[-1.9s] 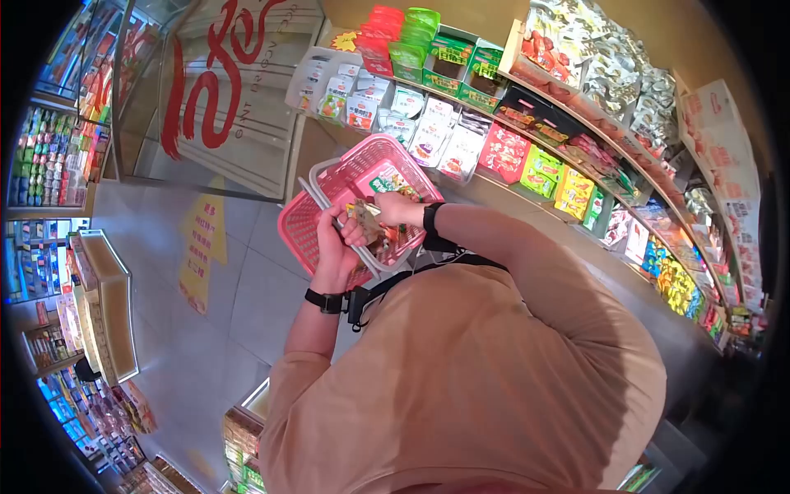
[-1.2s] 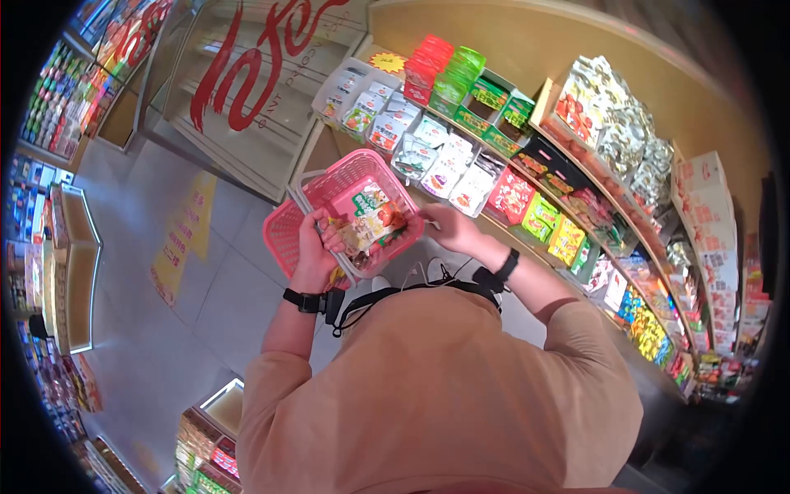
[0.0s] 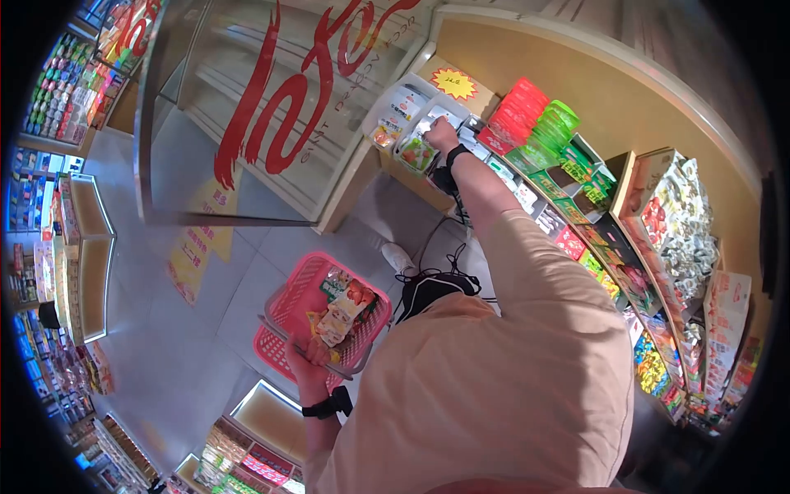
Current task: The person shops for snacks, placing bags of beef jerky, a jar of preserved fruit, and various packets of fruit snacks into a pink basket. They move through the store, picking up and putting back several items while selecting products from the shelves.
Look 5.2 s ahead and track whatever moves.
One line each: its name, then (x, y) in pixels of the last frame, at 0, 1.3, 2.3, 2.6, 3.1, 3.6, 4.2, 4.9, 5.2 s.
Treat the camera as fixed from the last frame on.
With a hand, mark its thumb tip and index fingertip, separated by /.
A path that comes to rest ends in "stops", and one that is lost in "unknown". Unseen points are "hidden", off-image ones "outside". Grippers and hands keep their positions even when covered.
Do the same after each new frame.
pink shopping basket: (325, 316) (320, 274) (295, 313) (298, 315) (316, 295) (331, 266) (351, 291) (365, 301) (387, 292)
small white snack pouch with green and orange picture: (418, 149) (422, 145) (313, 262) (297, 268) (305, 277) (309, 252) (332, 278) (339, 294) (364, 288)
left hand: (293, 333)/(303, 349) (278, 284)/(284, 301) (287, 311)/(288, 329) (295, 318)/(294, 335) (295, 301)/(294, 318) (280, 279)/(280, 303) (292, 287)/(286, 310) (316, 305)/(315, 330) (344, 300)/(347, 317)
right hand: (430, 132)/(437, 123) (443, 134)/(446, 127) (321, 264)/(321, 256) (305, 272)/(301, 271) (305, 271)/(310, 267) (457, 230)/(456, 225) (399, 290)/(404, 274) (505, 230)/(508, 214) (493, 212)/(492, 199)

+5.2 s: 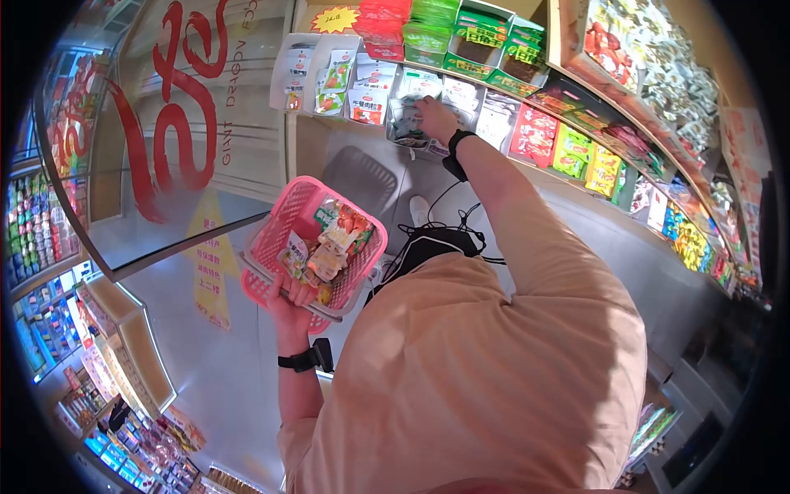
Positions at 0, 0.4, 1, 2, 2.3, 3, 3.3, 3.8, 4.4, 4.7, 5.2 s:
pink shopping basket: (316, 251) (335, 246) (345, 269) (536, 398) (569, 412) (630, 393) (644, 366) (646, 341) (649, 336) (657, 331) (678, 336)
small white snack pouch with green and orange picture: (294, 256) (318, 251) (322, 264) (529, 392) hidden hidden hidden hidden hidden hidden hidden
white snack pouch with green label: (410, 117) (410, 120) (473, 207) (517, 363) (545, 380) (605, 381) (634, 369) (640, 341) (641, 337) (652, 330) (676, 331)
left hand: (277, 274)/(284, 289) (298, 260)/(308, 263) (323, 271)/(322, 286) (539, 396)/(531, 403) (572, 408)/(566, 413) (636, 388)/(636, 389) (654, 357)/(655, 357) (658, 329)/(657, 333) (657, 324)/(656, 328) (663, 320)/(662, 324) (683, 330)/(680, 335)
right hand: (422, 122)/(416, 109) (418, 121)/(416, 111) (486, 215)/(496, 200) (531, 372)/(541, 354) (563, 387)/(571, 366) (616, 387)/(620, 382) (599, 427)/(596, 428) (536, 432)/(530, 431) (598, 425)/(593, 425) (607, 427)/(604, 428) (632, 412)/(629, 413)

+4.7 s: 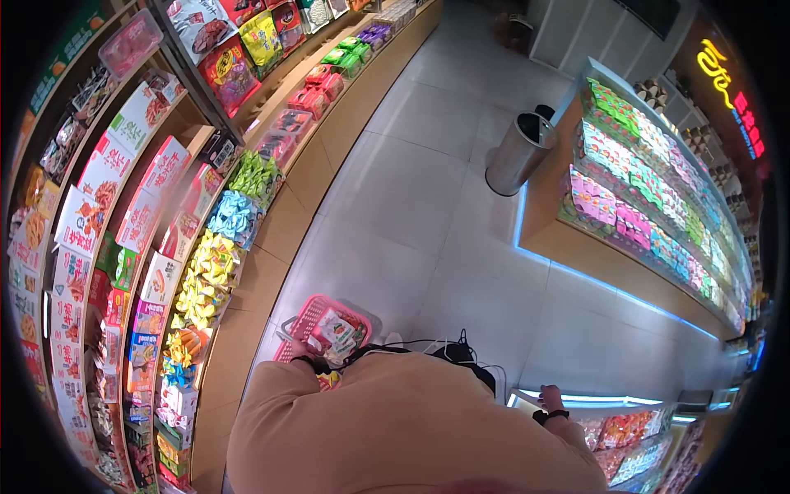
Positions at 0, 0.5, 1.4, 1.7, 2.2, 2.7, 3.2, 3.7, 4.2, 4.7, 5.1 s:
pink shopping basket: (325, 336) (341, 264) (334, 251) (328, 229) (330, 180) (331, 146) (331, 146) (326, 137) (328, 111) (350, 81) (377, 61)
white snack pouch with green label: (337, 331) (352, 248) (334, 239) (325, 216) (331, 175) (334, 142) (328, 144) (323, 136) (326, 106) (356, 77) (381, 55)
red snack packet: (321, 75) (321, 75) (321, 75) (321, 75) (321, 75) (321, 75) (321, 75) (319, 80) (315, 63) (350, 101) (375, 87)
left hand: (301, 333)/(302, 342) (312, 275)/(319, 284) (315, 271)/(325, 268) (315, 248)/(325, 246) (321, 189)/(328, 190) (326, 153)/(337, 148) (328, 152)/(338, 147) (320, 144)/(329, 138) (314, 117)/(324, 116) (338, 83)/(345, 85) (371, 60)/(375, 63)
right hand: (540, 388)/(540, 391) (557, 278)/(559, 285) (444, 115)/(447, 119) (377, 98)/(378, 94) (306, 89)/(303, 87) (300, 96)/(292, 91) (297, 95)/(293, 89) (323, 72)/(334, 74) (320, 59)/(325, 55) (353, 88)/(355, 91) (380, 81)/(380, 86)

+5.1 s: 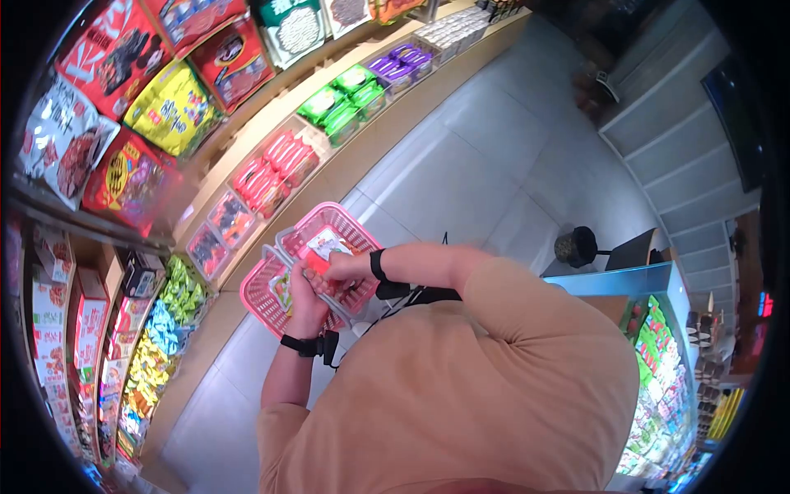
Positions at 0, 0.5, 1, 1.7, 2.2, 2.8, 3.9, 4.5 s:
pink shopping basket: (314, 269) (459, 154) (530, 108) (549, 55) (560, 39) (543, 42) (489, 97) (483, 86)
white snack pouch with green label: (328, 246) (476, 146) (546, 108) (560, 57) (570, 43) (548, 40) (485, 88) (473, 76)
red snack packet: (321, 269) (405, 173) (511, 101) (535, 45) (550, 33) (537, 45) hidden hidden
left hand: (304, 259)/(306, 277) (446, 145)/(446, 161) (531, 102)/(525, 108) (556, 55)/(552, 56) (557, 33)/(556, 35) (535, 36)/(539, 40) (479, 102)/(493, 107) (481, 96)/(494, 97)
right hand: (322, 281)/(328, 272) (422, 196)/(418, 190) (507, 128)/(503, 124) (540, 64)/(544, 69) (572, 56)/(568, 60) (583, 92)/(583, 96) outside outside

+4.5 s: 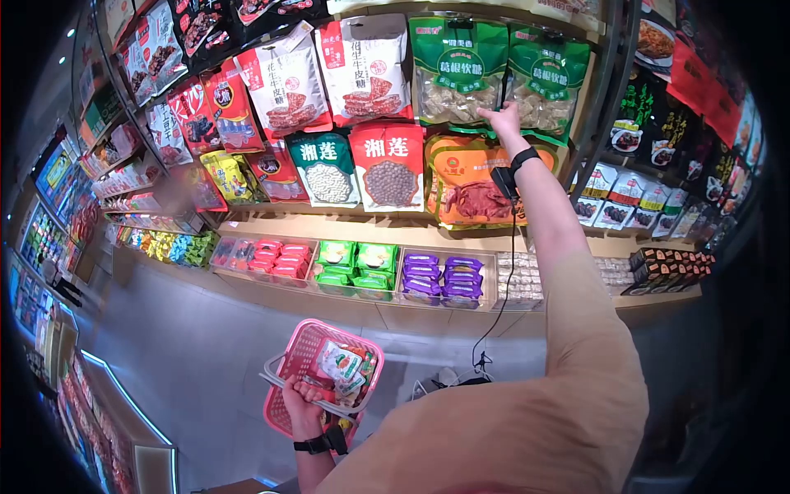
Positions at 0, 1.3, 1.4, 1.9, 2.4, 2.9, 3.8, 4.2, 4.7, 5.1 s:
pink shopping basket: (325, 377) (325, 367) (325, 371) (321, 377) (329, 383) (310, 428) (212, 454) (166, 430) (138, 430) (122, 439)
large green candy bag: (458, 72) (419, 171) (389, 233) (363, 340) (333, 386) (324, 420) (207, 458) (156, 425) (132, 429) (117, 438)
left hand: (293, 376)/(295, 389) (306, 361)/(306, 378) (306, 362)/(307, 379) (311, 365)/(316, 380) (331, 371)/(333, 387) (312, 404)/(315, 418) (198, 434)/(203, 442) (159, 426)/(162, 432) (130, 421)/(134, 428) (115, 430)/(118, 434)
right hand: (478, 110)/(505, 104) (473, 173)/(467, 160) (441, 220)/(436, 199) (387, 324)/(374, 313) (350, 365)/(337, 359) (339, 382)/(322, 373) (279, 328)/(284, 328) (276, 300)/(280, 299) (175, 332)/(179, 329) (173, 350)/(178, 349)

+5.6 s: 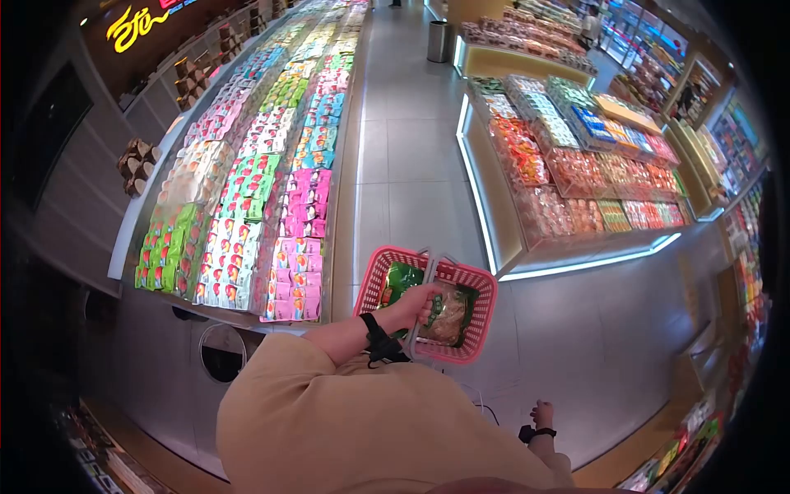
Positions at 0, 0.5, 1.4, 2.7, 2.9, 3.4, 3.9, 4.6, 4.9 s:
pink shopping basket: (426, 304) (400, 191) (342, 57) (312, 105) (311, 102) (309, 103) (327, 88) (373, 58) (374, 47)
large green candy bag: (428, 304) (390, 188) (344, 57) (315, 103) (314, 100) (309, 104) (327, 88) (373, 58) (374, 47)
clear jar of preserved fruit: hidden (187, 66) (187, 66) (188, 62) (185, 63) (182, 67) (214, 36) (313, 14) (354, 54)
left hand: (438, 289)/(425, 296) (425, 176)/(418, 183) (333, 60)/(334, 56) (325, 69)/(319, 89) (329, 65)/(322, 82) (329, 68)/(323, 88) (345, 62)/(340, 79) (377, 50)/(371, 54) (373, 46)/(373, 46)
right hand: (538, 400)/(538, 403) (528, 256)/(529, 257) (379, 44)/(379, 45) (198, 58)/(197, 48) (191, 62)/(190, 51) (185, 68)/(185, 57) (229, 22)/(217, 27) (324, 1)/(310, 6) (356, 39)/(343, 41)

